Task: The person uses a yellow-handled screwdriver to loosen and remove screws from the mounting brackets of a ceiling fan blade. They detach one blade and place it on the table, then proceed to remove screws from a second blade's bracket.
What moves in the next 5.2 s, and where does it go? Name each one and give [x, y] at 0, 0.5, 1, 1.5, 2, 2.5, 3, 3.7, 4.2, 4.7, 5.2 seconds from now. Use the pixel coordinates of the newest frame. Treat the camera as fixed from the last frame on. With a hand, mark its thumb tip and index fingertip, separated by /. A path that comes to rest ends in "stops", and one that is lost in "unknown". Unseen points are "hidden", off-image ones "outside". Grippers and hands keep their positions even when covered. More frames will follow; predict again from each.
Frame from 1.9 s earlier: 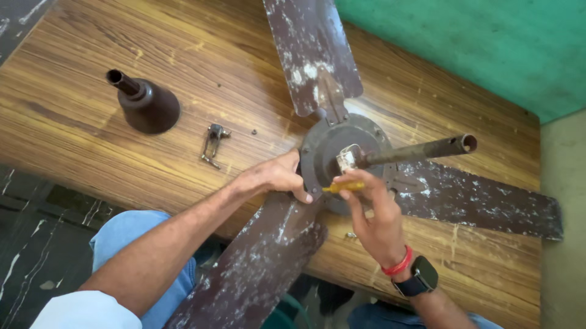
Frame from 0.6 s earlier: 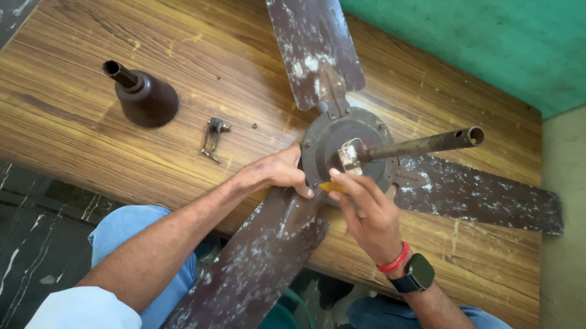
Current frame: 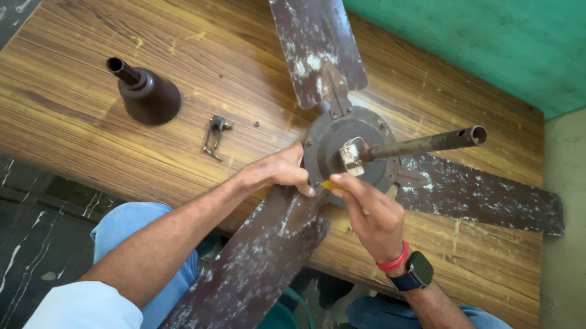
left hand: [310, 191]/[325, 167] [309, 190]/[323, 168] [309, 193]/[322, 172] [310, 191]/[322, 168] [309, 191]/[318, 175] [310, 190]/[315, 175] [310, 190]/[305, 170] [310, 188]/[315, 180] [310, 190]/[303, 189] [312, 195]/[307, 183] [311, 195]/[307, 181]
right hand: [342, 191]/[340, 175] [340, 190]/[339, 175] [341, 192]/[337, 176] [346, 193]/[335, 182] [336, 198]/[329, 182] [340, 191]/[341, 175] [342, 186]/[345, 170] [339, 179]/[339, 163] [336, 180]/[337, 162] [332, 185]/[335, 168] [334, 183]/[336, 168]

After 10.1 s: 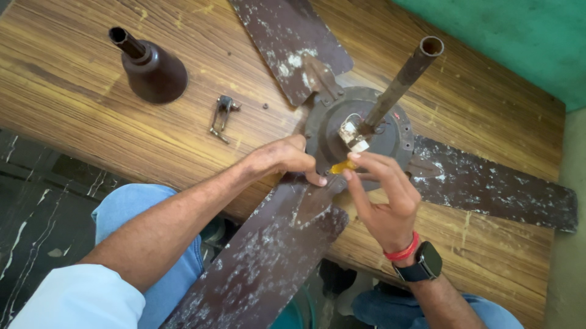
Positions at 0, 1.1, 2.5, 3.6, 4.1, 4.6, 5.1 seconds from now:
left hand: [318, 183]/[310, 167] [319, 182]/[310, 166] [319, 183]/[305, 168] [318, 180]/[311, 155] [317, 183]/[308, 166] [317, 179]/[319, 162] [319, 183]/[309, 169]

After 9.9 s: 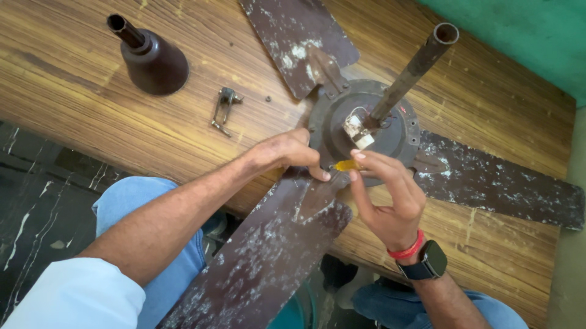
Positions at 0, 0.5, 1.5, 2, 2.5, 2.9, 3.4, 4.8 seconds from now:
left hand: [322, 179]/[319, 159] [322, 178]/[319, 162] [321, 177]/[316, 161] [321, 178]/[306, 155] [321, 177]/[306, 153] [322, 178]/[314, 163] [323, 177]/[321, 161] [323, 177]/[321, 161]

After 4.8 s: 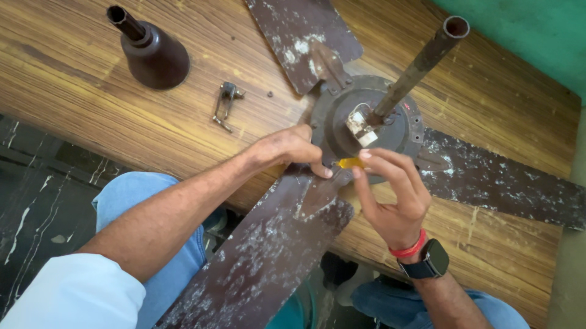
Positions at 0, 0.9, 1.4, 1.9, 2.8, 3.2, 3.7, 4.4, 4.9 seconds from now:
left hand: [325, 175]/[323, 160] [324, 175]/[322, 158] [323, 174]/[319, 162] [323, 174]/[319, 163] [324, 175]/[326, 158] [325, 174]/[316, 161] [322, 170]/[313, 154] [326, 168]/[305, 147] [327, 167]/[310, 149]

